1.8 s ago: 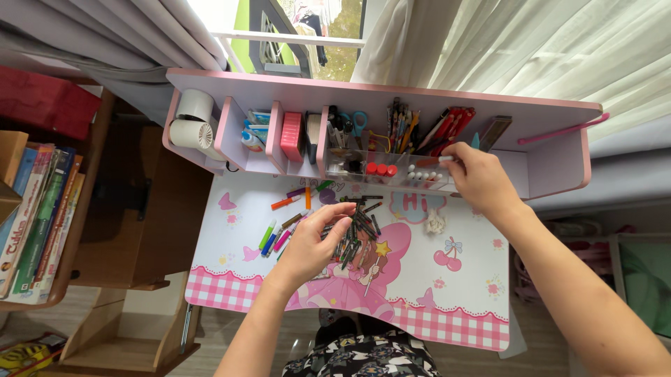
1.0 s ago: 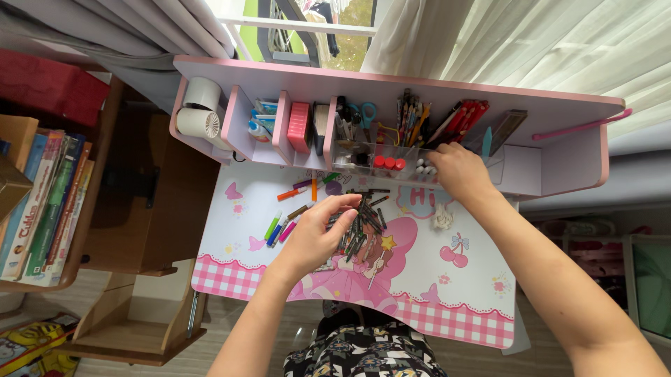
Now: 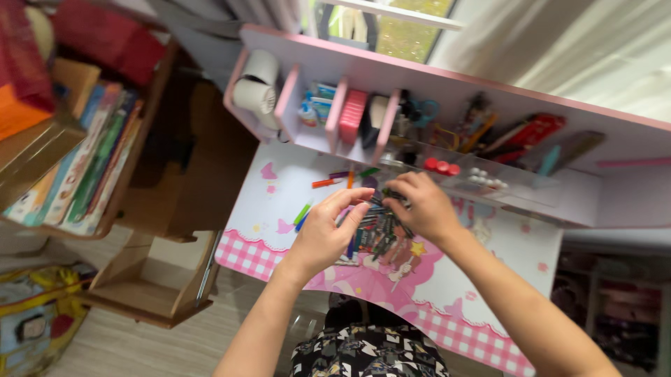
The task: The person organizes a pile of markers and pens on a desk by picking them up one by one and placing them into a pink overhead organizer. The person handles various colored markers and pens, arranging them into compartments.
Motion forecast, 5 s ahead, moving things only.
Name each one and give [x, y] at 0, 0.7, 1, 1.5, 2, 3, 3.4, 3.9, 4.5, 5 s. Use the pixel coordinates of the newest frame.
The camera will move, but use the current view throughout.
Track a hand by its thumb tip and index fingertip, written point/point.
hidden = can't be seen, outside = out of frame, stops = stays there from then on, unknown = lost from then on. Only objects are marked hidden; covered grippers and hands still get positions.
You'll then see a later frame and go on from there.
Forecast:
pink marker: hidden [307, 214] [319, 211] [433, 191] [578, 162] hidden hidden hidden hidden hidden
brown marker: [334, 198] [334, 198] [334, 198] hidden hidden hidden hidden hidden [328, 199] [349, 201]
left hand: [366, 209]/[370, 193] [292, 224]/[299, 211] [299, 223]/[305, 210] [360, 211]/[363, 196] [413, 198]/[417, 182] [399, 190]/[402, 174] [384, 193]/[389, 176] [319, 212]/[323, 197] [294, 214]/[300, 202] [330, 208]/[336, 193]
right hand: [388, 203]/[390, 186] [350, 204]/[344, 199] [356, 203]/[349, 195] [445, 181]/[444, 170] [545, 167]/[533, 154] [497, 166]/[496, 148] [490, 161]/[487, 147] [359, 201]/[355, 189] [343, 204]/[336, 197] [358, 206]/[356, 200]

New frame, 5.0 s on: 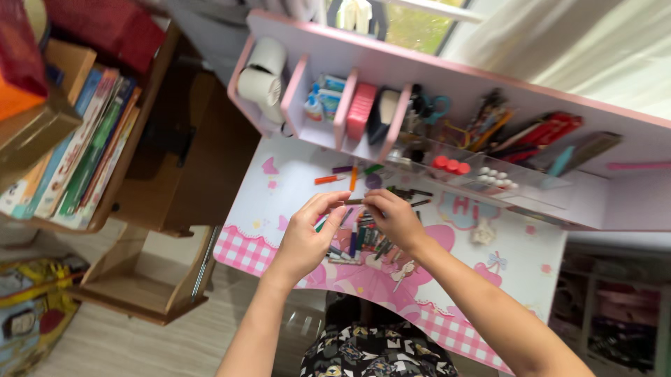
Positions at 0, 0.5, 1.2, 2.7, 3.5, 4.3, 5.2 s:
brown marker: [356, 201] [519, 191] hidden hidden hidden hidden hidden
light orange marker: [353, 177] [353, 177] [353, 177] [353, 177] [353, 177] [352, 187] [456, 201]
left hand: [343, 211]/[348, 195] [416, 197]/[422, 180] [433, 183]/[435, 166] [419, 185]/[422, 167] [321, 206]/[325, 191] [316, 203]/[318, 187] [466, 208]/[473, 198]
right hand: [367, 207]/[365, 201] [519, 196]/[523, 183] [534, 174]/[528, 168] [535, 180]/[517, 150] [369, 195]/[360, 188] [362, 185]/[349, 176] [479, 205]/[479, 189]

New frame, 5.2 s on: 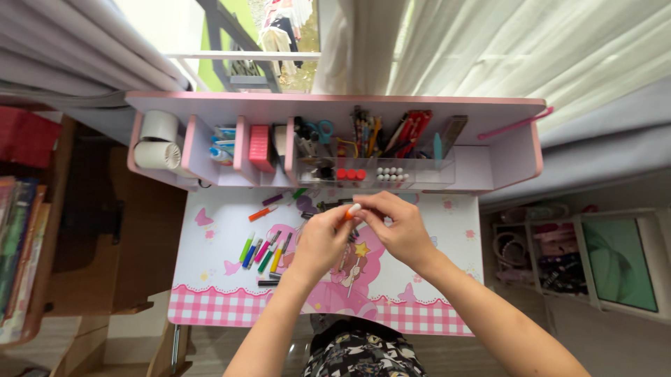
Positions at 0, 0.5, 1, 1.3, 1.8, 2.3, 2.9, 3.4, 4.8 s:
light orange marker: [351, 212] [414, 172] [409, 151] [403, 159] hidden hidden hidden hidden hidden
dark green marker: [300, 193] [300, 193] [300, 193] [300, 193] [300, 193] [300, 193] [300, 193] hidden [392, 158]
left hand: [353, 218]/[358, 208] [381, 212]/[375, 180] [342, 204]/[339, 183] [333, 206]/[329, 187] [318, 210]/[322, 189] [286, 211]/[288, 189] [228, 233]/[226, 213] [205, 256]/[203, 238] [294, 217]/[293, 198]
right hand: [360, 213]/[357, 199] [408, 187]/[412, 176] [415, 161]/[416, 156] [408, 167]/[409, 163] [411, 171]/[407, 167] [414, 161]/[407, 151] [289, 224]/[283, 216] [287, 216]/[278, 209] [399, 156]/[399, 148]

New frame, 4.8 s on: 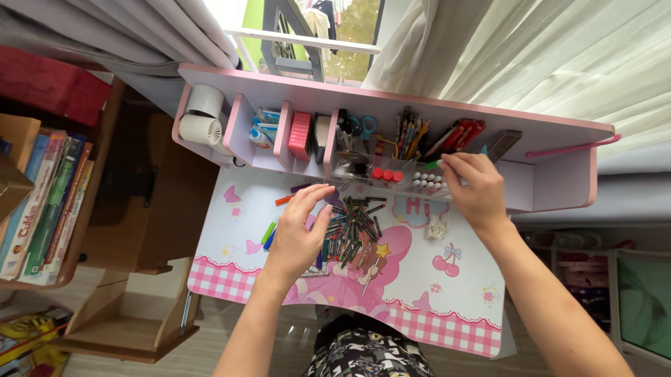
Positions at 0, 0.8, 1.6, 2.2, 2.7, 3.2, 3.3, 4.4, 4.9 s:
purple marker: [301, 187] [301, 187] [301, 187] [301, 187] [297, 191] [308, 210] [318, 209] [427, 166] hidden
left hand: [330, 209]/[331, 190] [327, 208]/[329, 190] [293, 202]/[294, 181] [233, 218]/[234, 199] [245, 219]/[246, 203] [300, 221]/[297, 198] [311, 221]/[307, 199] [381, 193]/[384, 181] [371, 193]/[372, 181]
right hand: [443, 164]/[445, 156] [419, 169]/[420, 162] [376, 194]/[375, 186] [299, 205]/[297, 186] [306, 196]/[307, 192] [320, 213]/[318, 204] [330, 212]/[328, 204] [433, 167]/[433, 162] [427, 168]/[428, 162]

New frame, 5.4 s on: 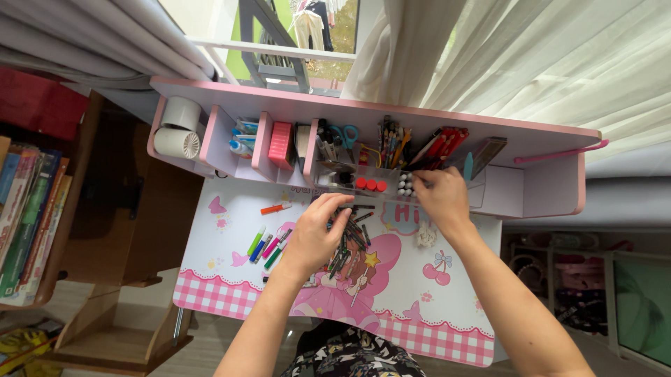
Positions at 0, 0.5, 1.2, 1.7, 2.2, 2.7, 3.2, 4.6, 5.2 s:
red-orange marker: [275, 208] [275, 208] [275, 208] [270, 213] [297, 218] [418, 185] [420, 178] hidden hidden
left hand: [349, 211]/[350, 198] [300, 221]/[301, 205] [205, 267]/[206, 252] [212, 264]/[213, 250] [263, 244]/[264, 229] [312, 227]/[314, 212] [311, 224]/[314, 208] [213, 283]/[215, 264] [203, 295]/[206, 280]
right hand: [416, 177]/[417, 170] [390, 191]/[391, 184] [277, 223]/[273, 211] [275, 214]/[274, 209] [305, 219]/[301, 212] [432, 185]/[430, 174] [428, 178]/[423, 170] [283, 246]/[279, 237] [260, 238]/[247, 236]

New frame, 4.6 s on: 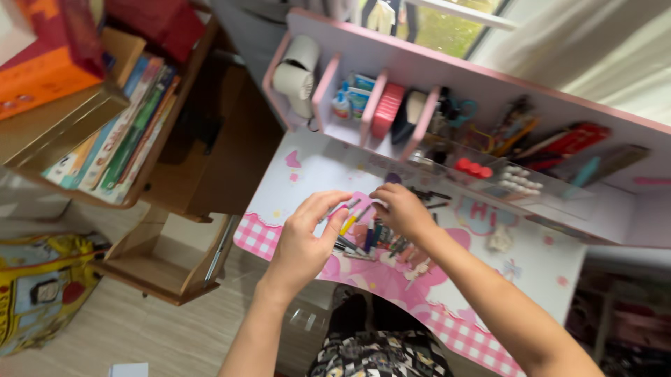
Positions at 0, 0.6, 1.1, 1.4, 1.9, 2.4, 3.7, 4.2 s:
lime green marker: hidden [318, 204] [337, 197] [416, 183] [577, 173] [560, 167] hidden hidden
left hand: [345, 214]/[348, 197] [304, 231]/[306, 218] [346, 220]/[348, 207] [395, 212]/[397, 198] [451, 203]/[456, 187] [451, 199]/[457, 185] [431, 204]/[435, 190] [330, 228]/[332, 210]
right hand: [374, 207]/[372, 197] [337, 199]/[325, 194] [356, 197]/[352, 192] [433, 192]/[435, 181] [600, 176]/[604, 166] [575, 169]/[575, 160] [543, 175]/[542, 164] [363, 219]/[360, 207]

